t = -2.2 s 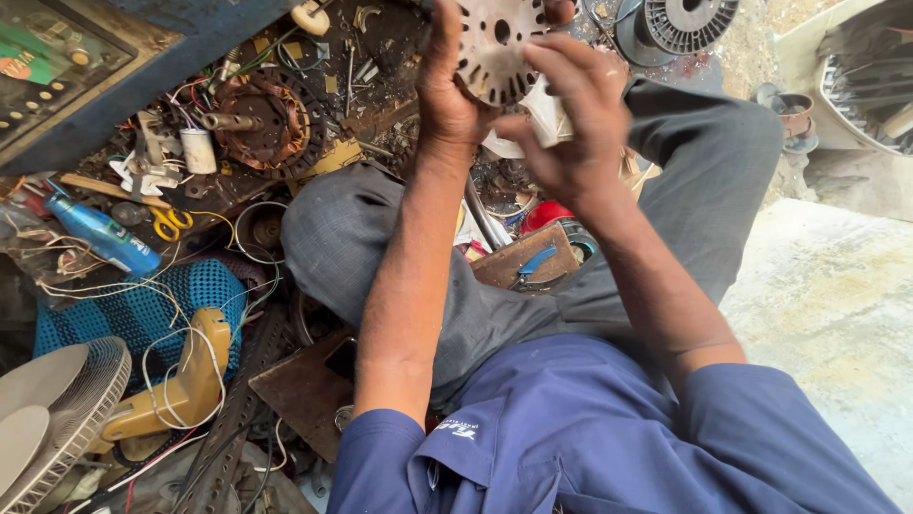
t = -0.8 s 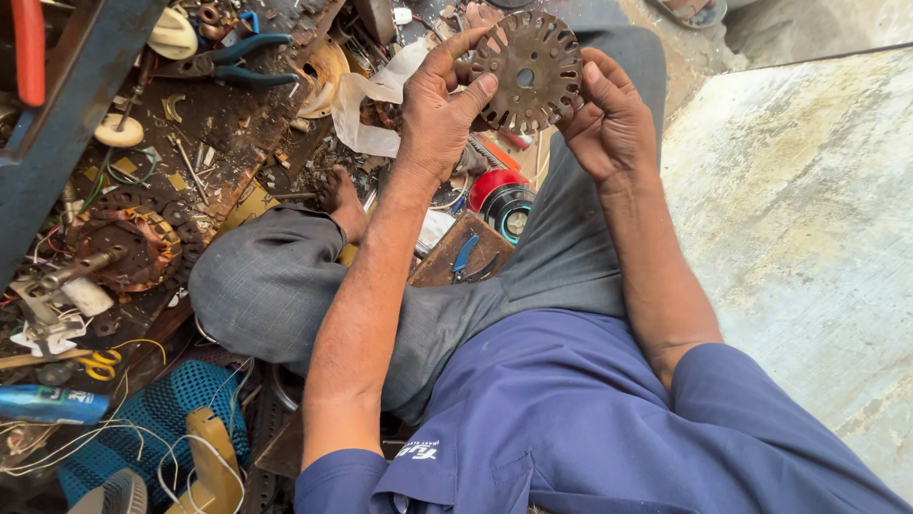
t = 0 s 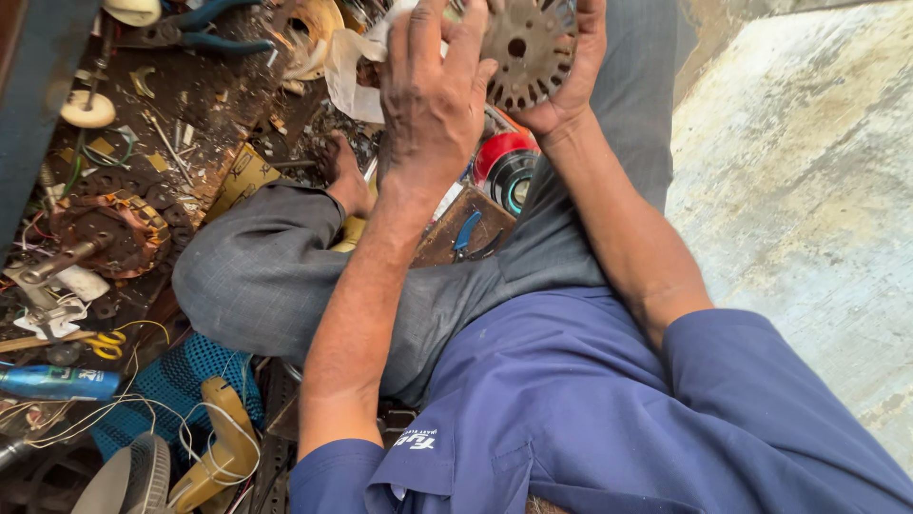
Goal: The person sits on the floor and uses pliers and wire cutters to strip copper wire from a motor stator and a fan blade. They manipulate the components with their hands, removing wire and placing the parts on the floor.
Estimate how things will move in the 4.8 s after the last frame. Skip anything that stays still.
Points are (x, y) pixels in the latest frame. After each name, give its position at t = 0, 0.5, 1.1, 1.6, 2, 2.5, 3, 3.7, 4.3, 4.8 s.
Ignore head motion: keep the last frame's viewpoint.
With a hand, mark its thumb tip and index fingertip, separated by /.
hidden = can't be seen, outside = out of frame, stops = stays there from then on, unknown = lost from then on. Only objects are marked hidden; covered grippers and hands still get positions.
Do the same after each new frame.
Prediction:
bare slotted metal stator disc: (519, 49) (514, 48) (512, 52) (539, 41) (532, 38) (515, 35) (513, 83) (524, 66) (513, 48) hidden
left hand: (492, 70)/(475, 14) (525, 106)/(520, 103) (479, 80)/(477, 77) (385, 66)/(384, 73) (411, 33)/(399, 36) (493, 71)/(491, 31) (493, 55)/(487, 24) (494, 33)/(494, 26) (489, 36)/(467, 32) (355, 31)/outside
right hand: outside (596, 1)/(518, 6) outside/(520, 5) (610, 5)/outside (605, 3)/outside outside/(519, 26) (535, 44)/(529, 46) outside/(551, 11) (537, 23)/(535, 23) unknown

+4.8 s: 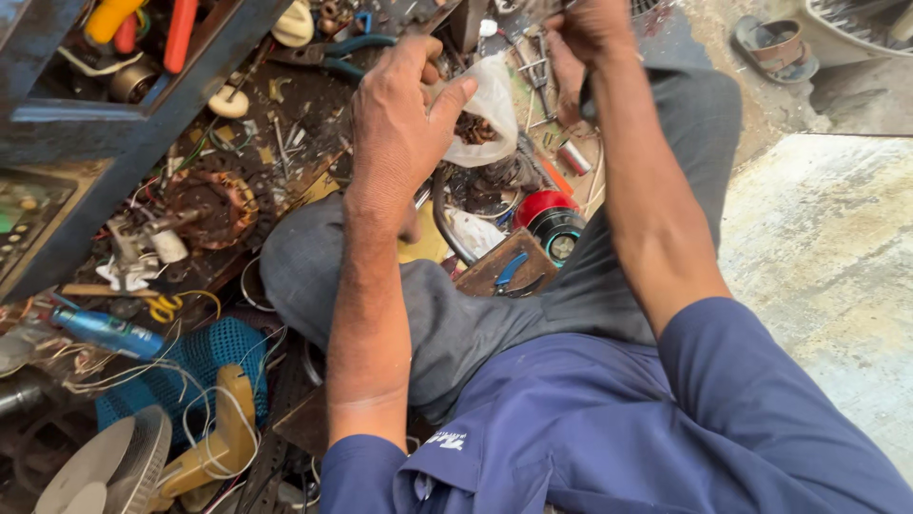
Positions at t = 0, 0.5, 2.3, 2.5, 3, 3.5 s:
bare slotted metal stator disc: hidden hidden (541, 43) (542, 143) (538, 31) (540, 29)
left hand: (470, 86)/(435, 52) (459, 70)/(426, 44) (480, 116)/(447, 76) (530, 131)/(521, 100) (447, 100)/(421, 63) (453, 97)/(430, 59)

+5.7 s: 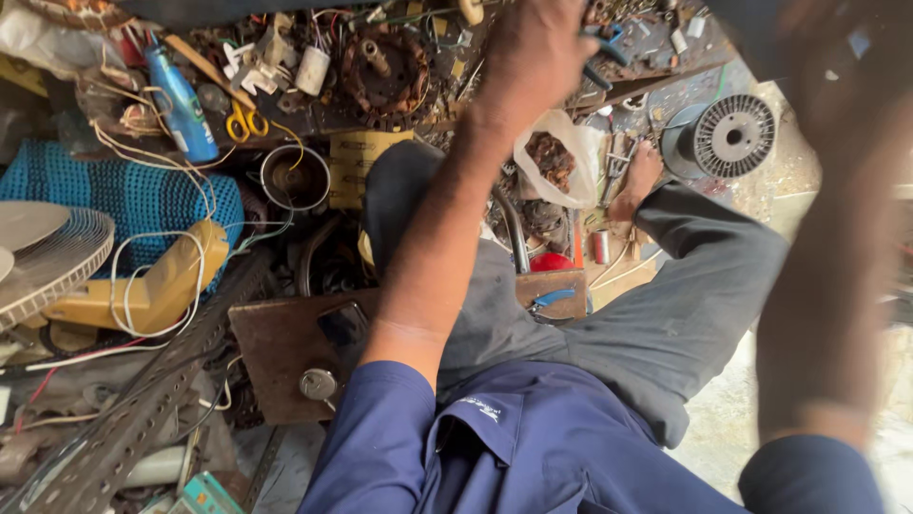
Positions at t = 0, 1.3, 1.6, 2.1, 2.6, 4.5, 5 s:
copper-wound stator with shaft: (382, 71) (623, 209) (647, 217) (664, 223) (666, 190) (477, 61) (479, 64)
left hand: (596, 40)/outside (632, 163)/(619, 146) (606, 224)/(626, 130) (623, 291)/(689, 162) (644, 248)/(675, 131) (444, 40)/(484, 28) (444, 43)/(482, 29)

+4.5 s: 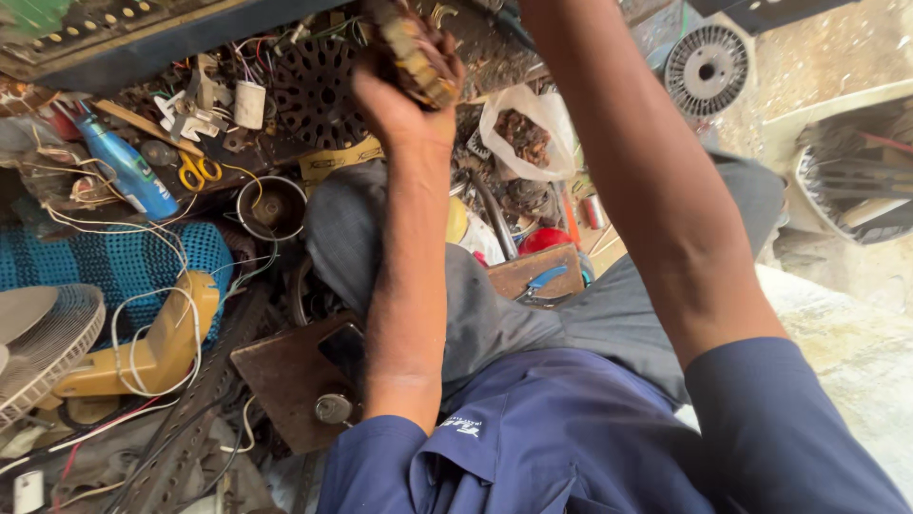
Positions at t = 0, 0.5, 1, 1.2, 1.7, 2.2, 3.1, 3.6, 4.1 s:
copper-wound stator with shaft: (415, 54) (416, 58) (407, 55) (432, 53) (524, 68) (544, 100) (562, 115) (533, 106) (542, 113)
red and yellow handled snips: hidden hidden (503, 36) (560, 60) (634, 230) (653, 227) (703, 211) (691, 157) (687, 170)
left hand: (375, 42)/(412, 21) (374, 45)/(409, 22) (363, 37)/(398, 21) (389, 25)/(398, 6) (511, 20)/(521, 30) (558, 60)/(544, 75) (539, 60)/(629, 58) (502, 91)/(588, 82) (536, 78)/(608, 82)

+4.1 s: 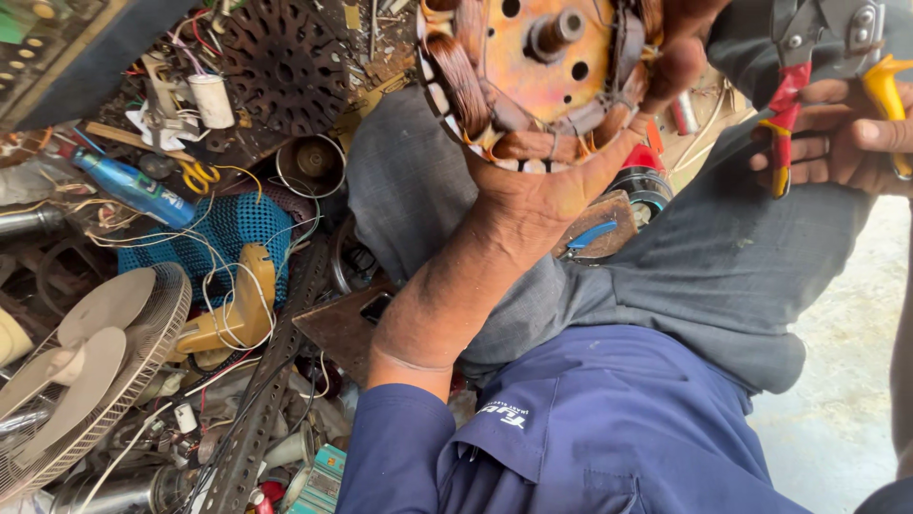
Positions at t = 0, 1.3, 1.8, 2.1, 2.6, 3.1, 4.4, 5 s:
copper-wound stator with shaft: (542, 57) (577, 148) (684, 199) (685, 172) (667, 114) (676, 86) (664, 114) (657, 94)
red and yellow handled snips: (830, 50) (813, 44) (822, 37) (820, 48) (839, 81) (738, 334) (774, 228) (759, 224)
left hand: outside (517, 40)/(696, 90) (683, 190)/(738, 33) (740, 186)/outside (696, 106)/(646, 38) outside/(624, 26) (741, 125)/(682, 69) (724, 84)/(702, 3)
right hand: (859, 126)/(799, 102) (847, 118)/(782, 86) (844, 123)/(789, 89) (853, 131)/(793, 95) (864, 156)/(809, 118) (791, 399)/(763, 370) (782, 330)/(779, 282) (768, 319)/(757, 271)

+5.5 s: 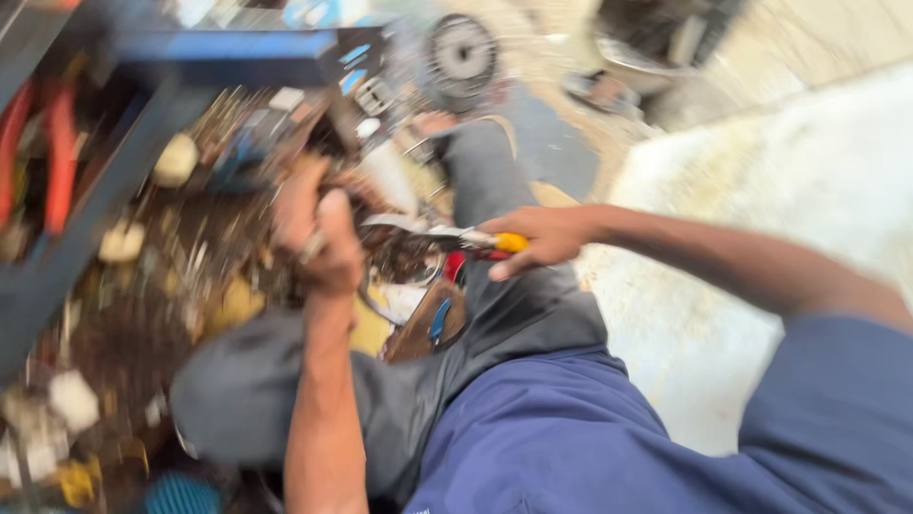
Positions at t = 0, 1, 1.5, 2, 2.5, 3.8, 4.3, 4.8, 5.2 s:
copper-wound stator with shaft: (347, 214) (328, 191) (335, 174) (325, 185) (331, 157) (318, 171) (323, 173) (331, 171) (321, 173)
red and yellow handled snips: (454, 240) (447, 201) (428, 191) (451, 194) (432, 184) (434, 189) (444, 142) (492, 188) (468, 193)
left hand: (337, 196)/(327, 165) (311, 175)/(297, 143) (333, 163)/(323, 149) (301, 171)/(294, 130) (313, 136)/(312, 137) (292, 145)/(302, 151) (281, 154)/(293, 149) (282, 146)/(293, 156) (296, 145)/(301, 152)
right hand: (500, 275)/(484, 240) (483, 230)/(490, 204) (451, 226)/(462, 206) (488, 232)/(490, 205) (448, 213)/(451, 193) (464, 221)/(469, 205) (452, 164)/(473, 136) (524, 227)/(515, 219) (522, 240)/(501, 219)

